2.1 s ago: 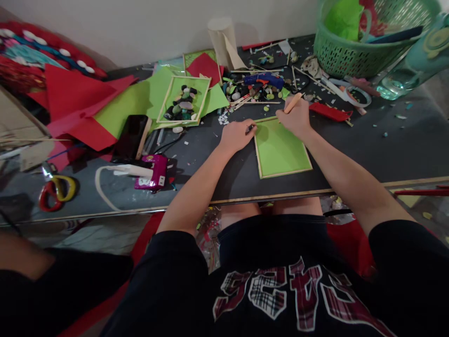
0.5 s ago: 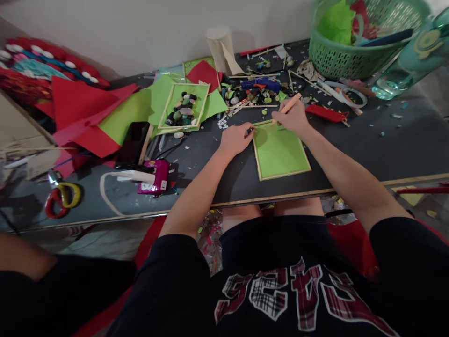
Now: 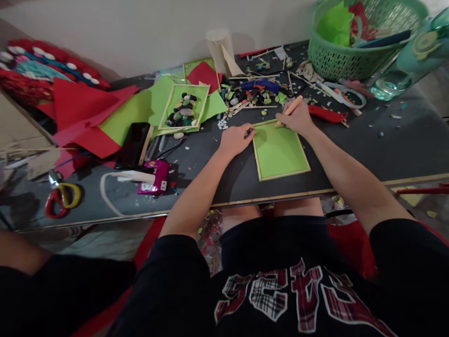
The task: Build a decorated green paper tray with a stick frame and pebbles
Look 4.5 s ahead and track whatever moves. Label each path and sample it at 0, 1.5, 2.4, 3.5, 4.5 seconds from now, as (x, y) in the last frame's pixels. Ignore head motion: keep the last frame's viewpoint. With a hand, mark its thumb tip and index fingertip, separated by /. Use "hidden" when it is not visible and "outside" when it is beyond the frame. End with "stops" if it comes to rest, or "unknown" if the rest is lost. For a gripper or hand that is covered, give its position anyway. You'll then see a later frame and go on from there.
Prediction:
orange pen: (290, 109) (287, 110) (289, 110) (285, 113) (277, 120)
right hand: (274, 117)/(283, 118) (272, 119)/(281, 120) (274, 119)/(281, 120) (272, 123)/(279, 122) (257, 132)/(271, 128)

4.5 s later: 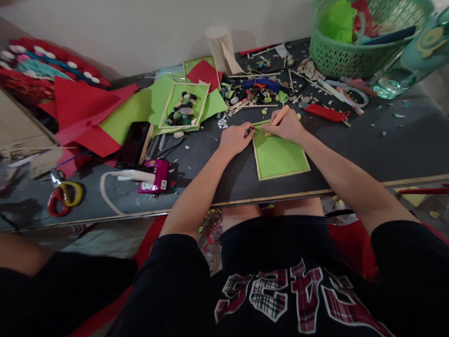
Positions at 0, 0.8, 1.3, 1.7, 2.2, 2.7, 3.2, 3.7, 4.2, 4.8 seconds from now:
orange pen: (278, 119) (289, 109) (288, 110) (290, 108) (292, 107) (293, 107) (298, 101) (282, 121) stops
left hand: (253, 131)/(253, 129) (253, 131)/(253, 130) (253, 131)/(253, 130) (252, 131)/(253, 130) (252, 131)/(252, 130) (257, 139)/(252, 131) (257, 138)/(252, 131) (256, 131)/(254, 130) (254, 131)/(254, 129) (267, 149)/(268, 151)
right hand: (258, 131)/(272, 127) (274, 120)/(283, 119) (276, 121)/(282, 121) (279, 120)/(285, 119) (281, 119)/(286, 118) (283, 119)/(287, 118) (282, 113)/(290, 113) (268, 126)/(278, 127) (267, 130)/(277, 128) unknown

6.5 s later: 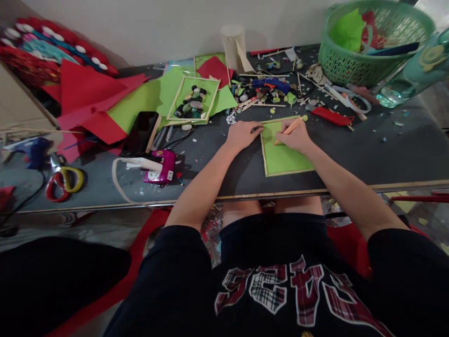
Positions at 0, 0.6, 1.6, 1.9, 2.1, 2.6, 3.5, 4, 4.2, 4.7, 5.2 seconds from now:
orange pen: (290, 129) (286, 141) (316, 110) (312, 115) (312, 115) (312, 119) (314, 133) (321, 146) (324, 149) (325, 150) (303, 121)
right hand: (278, 136)/(286, 136) (274, 150)/(282, 148) (296, 115)/(307, 116) (294, 120)/(303, 121) (294, 121)/(303, 121) (297, 127)/(306, 124) (298, 142)/(308, 141) (305, 155)/(316, 153) (309, 158)/(320, 156) (310, 162)/(322, 157) (277, 126)/(291, 124)

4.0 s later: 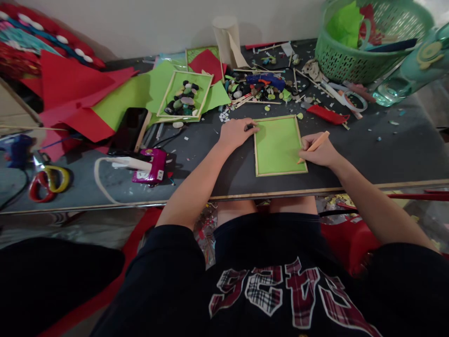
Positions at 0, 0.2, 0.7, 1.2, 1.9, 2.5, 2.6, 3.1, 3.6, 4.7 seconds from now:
orange pen: (315, 145) (318, 148) (320, 150) (298, 119) (281, 127) (280, 130) (281, 129) (279, 131) (311, 112) (312, 119)
right hand: (300, 154)/(311, 153) (303, 157)/(314, 155) (304, 161)/(316, 156) (271, 124)/(285, 123) (265, 130)/(275, 134) (266, 142)/(275, 139) (267, 141)/(275, 137) (260, 140)/(273, 138) (290, 116)/(302, 119) (294, 134)/(307, 128)

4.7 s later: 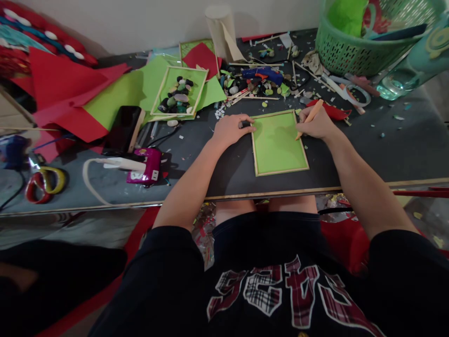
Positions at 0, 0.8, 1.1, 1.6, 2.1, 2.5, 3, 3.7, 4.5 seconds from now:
orange pen: (311, 115) (313, 114) (329, 103) (326, 100) (316, 99) (319, 99) (317, 98) (306, 101) (300, 105)
small dark pen cap: (245, 124) (245, 123) (246, 124) (239, 116) hidden hidden hidden hidden hidden
left hand: (254, 128)/(252, 125) (255, 127)/(252, 124) (255, 127)/(252, 124) (247, 112)/(246, 109) (234, 105)/(237, 100) (245, 113)/(247, 111) (252, 114)/(249, 119) (252, 107)/(251, 106) (253, 109)/(253, 108)
right hand: (294, 131)/(307, 124) (290, 127)/(304, 118) (313, 86)/(321, 106) (317, 86)/(312, 102) (307, 83)/(309, 102) (311, 81)/(310, 100) (310, 81)/(309, 100) (303, 77)/(297, 101) (291, 89)/(294, 102)

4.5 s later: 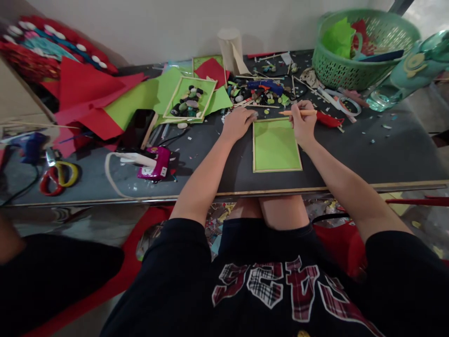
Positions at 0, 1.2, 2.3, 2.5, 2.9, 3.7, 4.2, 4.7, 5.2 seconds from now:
orange pen: (298, 112) (285, 118) (277, 124) (278, 121) (328, 85) hidden hidden hidden hidden
blue glue gun: (269, 86) (269, 86) (269, 86) (269, 86) (269, 86) (286, 81) (295, 78) (291, 79) (291, 79)
left hand: (256, 115)/(256, 114) (266, 122)/(263, 122) (269, 128)/(268, 123) (268, 125)/(268, 118) (256, 115)/(258, 109) (259, 126)/(261, 127) (263, 129)/(265, 130) (243, 115)/(244, 109) (246, 93)/(241, 93)
right hand: (291, 98)/(293, 110) (285, 102)/(284, 116) (282, 115)/(283, 124) (282, 112)/(279, 121) (325, 99)/(323, 91) unknown

